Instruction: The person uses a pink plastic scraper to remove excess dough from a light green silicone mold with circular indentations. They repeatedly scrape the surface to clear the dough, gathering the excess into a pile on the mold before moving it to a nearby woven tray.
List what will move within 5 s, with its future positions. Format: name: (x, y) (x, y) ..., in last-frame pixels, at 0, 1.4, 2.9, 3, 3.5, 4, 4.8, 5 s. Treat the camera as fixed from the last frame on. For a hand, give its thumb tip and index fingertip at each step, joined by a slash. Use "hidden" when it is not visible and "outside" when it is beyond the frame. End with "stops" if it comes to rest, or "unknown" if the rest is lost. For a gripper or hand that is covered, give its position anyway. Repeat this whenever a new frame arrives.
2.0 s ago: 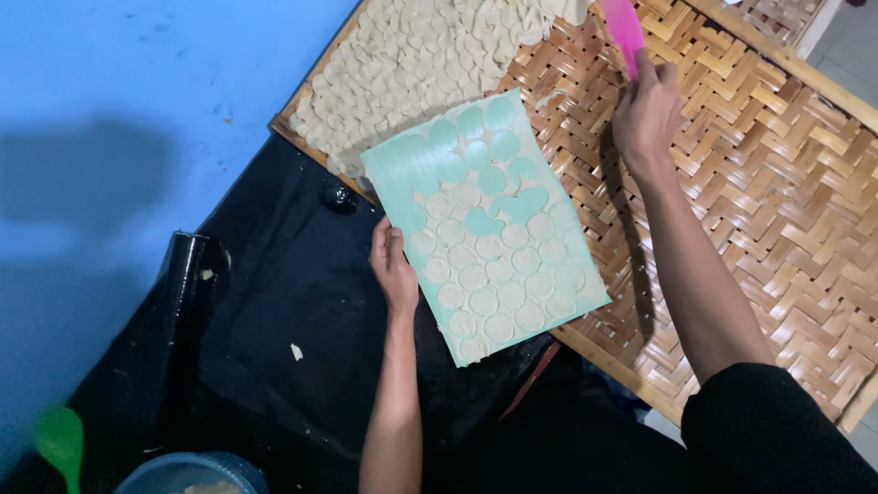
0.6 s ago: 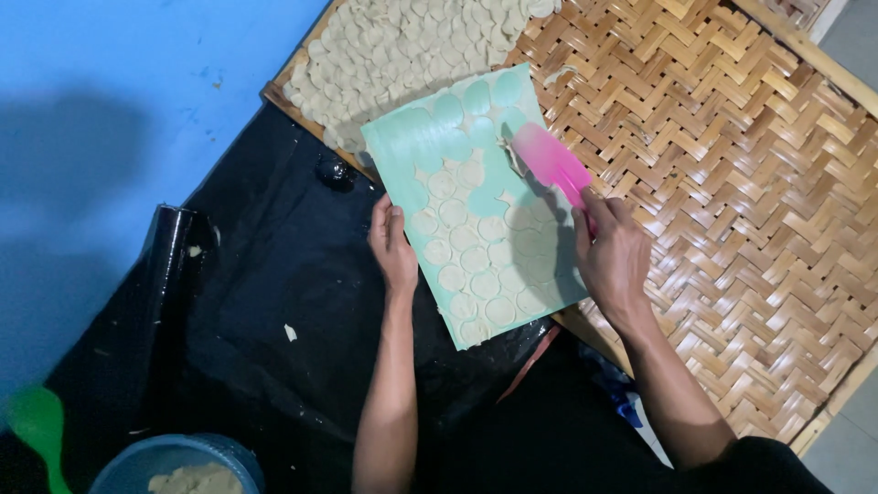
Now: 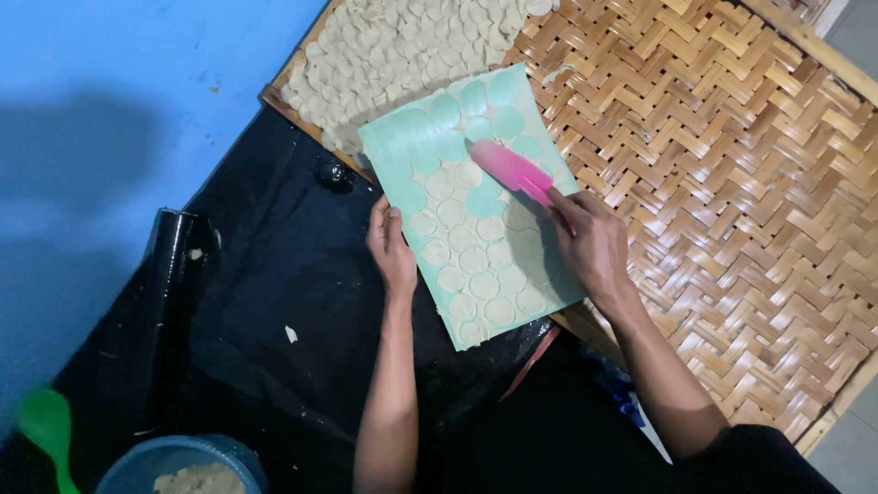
pink plastic scraper: (521, 177) (544, 146) (517, 199) (509, 200) (494, 210) (529, 171) (493, 174) (517, 151)
clump of dough scraps: hidden hidden (504, 159) (504, 159) (504, 159) (481, 149) (502, 151) (470, 140)
right hand: (551, 212)/(549, 190) (569, 191)/(570, 180) (544, 235)/(548, 214) (532, 237)/(537, 215) (529, 246)/(526, 223) (551, 216)/(553, 195) (531, 212)/(523, 188) (538, 197)/(542, 176)

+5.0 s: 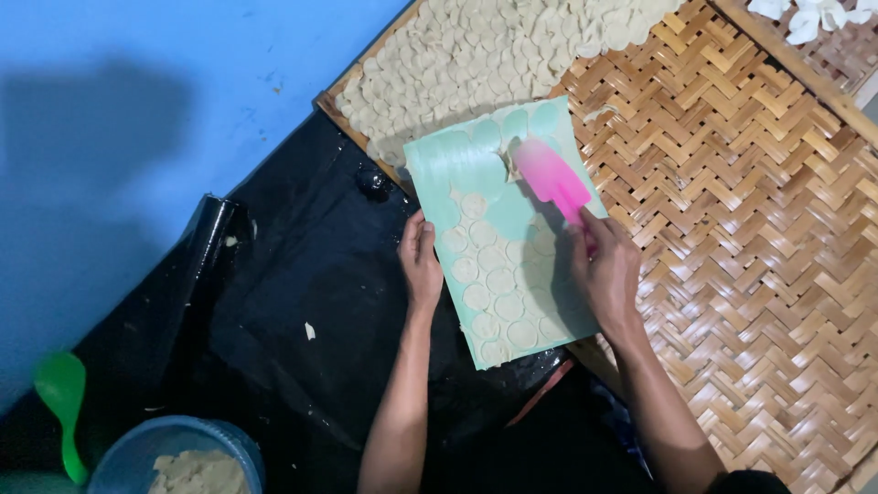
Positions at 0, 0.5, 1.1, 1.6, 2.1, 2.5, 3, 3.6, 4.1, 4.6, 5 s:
pink plastic scraper: (557, 182) (540, 217) (525, 224) (632, 130) (654, 71) (609, 151) (548, 239) (539, 246) (571, 203) (632, 87) (635, 76)
clump of dough scraps: (512, 166) (529, 173) stops
round dough piece: hidden (472, 207) (474, 209) (598, 93) hidden hidden hidden hidden hidden hidden hidden
round dough piece: hidden hidden hidden hidden hidden (490, 232) (490, 232) (492, 229) (532, 176) (600, 57) hidden
right hand: (572, 229)/(578, 210) (565, 255)/(569, 235) (555, 260)/(554, 242) (638, 174)/(647, 162) (664, 118)/(672, 97) (627, 206)/(631, 183) (575, 276)/(577, 254) (562, 280)/(565, 262) (590, 250)/(592, 235) (638, 125)/(652, 114) (646, 128)/(653, 101)

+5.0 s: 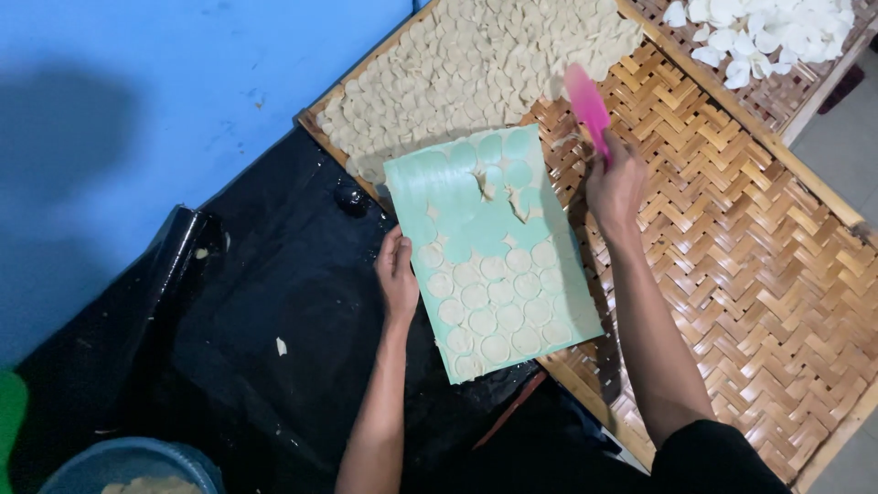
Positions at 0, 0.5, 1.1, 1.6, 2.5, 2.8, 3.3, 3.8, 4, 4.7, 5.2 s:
pink plastic scraper: (590, 107) (504, 222) (485, 256) (485, 245) (580, 115) (597, 119) (562, 239) (579, 273) (576, 276) (558, 275) (584, 126)
round dough piece: hidden hidden (441, 244) (440, 227) (558, 84) hidden hidden hidden hidden hidden hidden
round dough piece: hidden hidden hidden hidden hidden hidden hidden (520, 256) (520, 256) (513, 253) (547, 94)
right hand: (600, 154)/(606, 130) (540, 251)/(540, 233) (516, 286)/(512, 267) (514, 280)/(511, 266) (590, 157)/(597, 140) (599, 167)/(612, 148) (580, 282)/(587, 262) (600, 312)/(606, 295) (600, 318)/(602, 298) (591, 314)/(588, 297) (595, 163)/(605, 152)

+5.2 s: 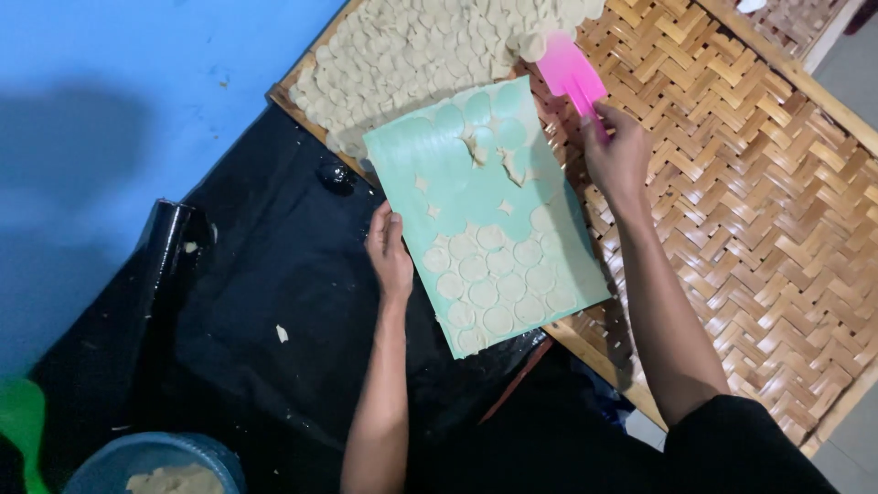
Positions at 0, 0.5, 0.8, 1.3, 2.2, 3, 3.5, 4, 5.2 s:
pink plastic scraper: (575, 78) (562, 76) (584, 89) (587, 109) (578, 60) (612, 215) (551, 163) (562, 171) (471, 233)
clump of dough scraps: (492, 159) (492, 159) (492, 159) (492, 159) (492, 159) (492, 159) (479, 152) (475, 151) (448, 151)
round dough piece: (532, 47) (528, 53) (546, 59) (550, 77) hidden hidden hidden hidden hidden
left hand: (395, 215)/(399, 198) (395, 213)/(401, 199) (395, 215)/(399, 200) (399, 224)/(401, 215) (392, 230)/(398, 219) (397, 235)/(399, 223) stops
right hand: (588, 118)/(599, 105) (590, 124)/(587, 93) (599, 143)/(610, 116) (599, 155)/(608, 137) (591, 111)/(600, 78) (635, 247)/(646, 234) (578, 193)/(580, 180) (590, 208)/(596, 192) (528, 282)/(502, 244)

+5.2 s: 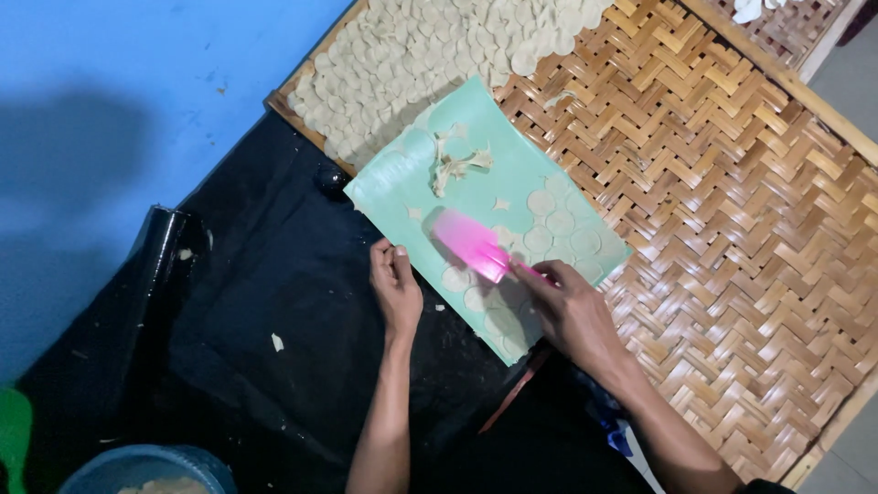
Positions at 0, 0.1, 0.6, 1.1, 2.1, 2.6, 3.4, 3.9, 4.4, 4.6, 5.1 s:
pink plastic scraper: (480, 251) (508, 217) (502, 170) (507, 206) (719, 290) (645, 216) (535, 216) (469, 246) (459, 245) (458, 251) (560, 135)
light green silicone mat: (488, 220) (487, 219) (491, 227) (500, 239) (572, 220) (509, 295) (463, 247) (461, 247) (464, 247) stops
clump of dough scraps: (457, 166) (456, 164) (446, 170) (454, 188) (483, 322) stops
round dough piece: hidden hidden hidden hidden hidden (420, 224) (420, 224) (420, 224) (416, 219) (409, 227) (524, 90)
left hand: (401, 248)/(401, 241) (400, 248)/(401, 241) (401, 252)/(402, 244) (422, 254)/(428, 244) (497, 370)/(493, 343) (431, 331)/(429, 279) (412, 277)/(396, 237) (409, 276)/(388, 235) (411, 276)/(390, 232) (411, 275)/(387, 233) (412, 275)/(397, 239)
right hand: (540, 302)/(513, 263) (550, 277)/(534, 240) (535, 217)/(531, 188) (542, 253)/(534, 221) (595, 325)/(596, 338) (597, 290)/(608, 291) (562, 273)/(562, 251) (506, 289)/(501, 262) (504, 285)/(498, 261) (505, 289)/(497, 265) (582, 196)/(580, 179)

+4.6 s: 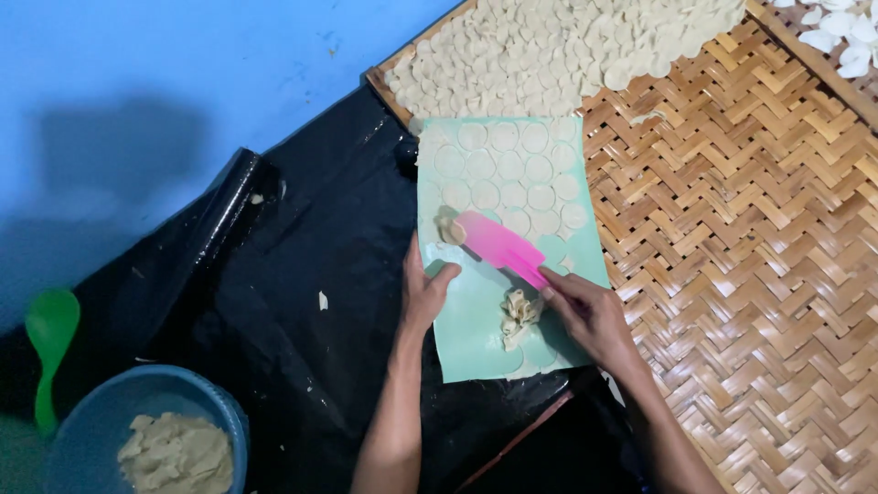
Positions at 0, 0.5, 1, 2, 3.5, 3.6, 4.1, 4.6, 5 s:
pink plastic scraper: (505, 248) (621, 156) (640, 123) (647, 121) (488, 242) (492, 239) (499, 241) (649, 148) (658, 128)
round dough piece: (454, 231) (586, 120) (611, 93) hidden hidden hidden hidden hidden hidden
round dough piece: hidden (459, 196) (459, 196) (459, 196) (448, 223) (447, 221) (447, 227) (620, 112) (627, 95)
left hand: (455, 266)/(439, 222) (456, 265)/(448, 229) (454, 266)/(450, 229) (457, 267)/(450, 226) (460, 263)/(446, 222) (461, 264)/(447, 223) (462, 264)/(444, 225) (464, 263)/(453, 230) (465, 265)/(456, 231)
right hand: (546, 292)/(542, 269) (636, 216)/(635, 203) (657, 166)/(660, 155) (660, 173)/(669, 146) (528, 290)/(522, 259) (530, 283)/(528, 254) (540, 287)/(532, 262) (655, 204)/(667, 185) (665, 173)/(675, 158)

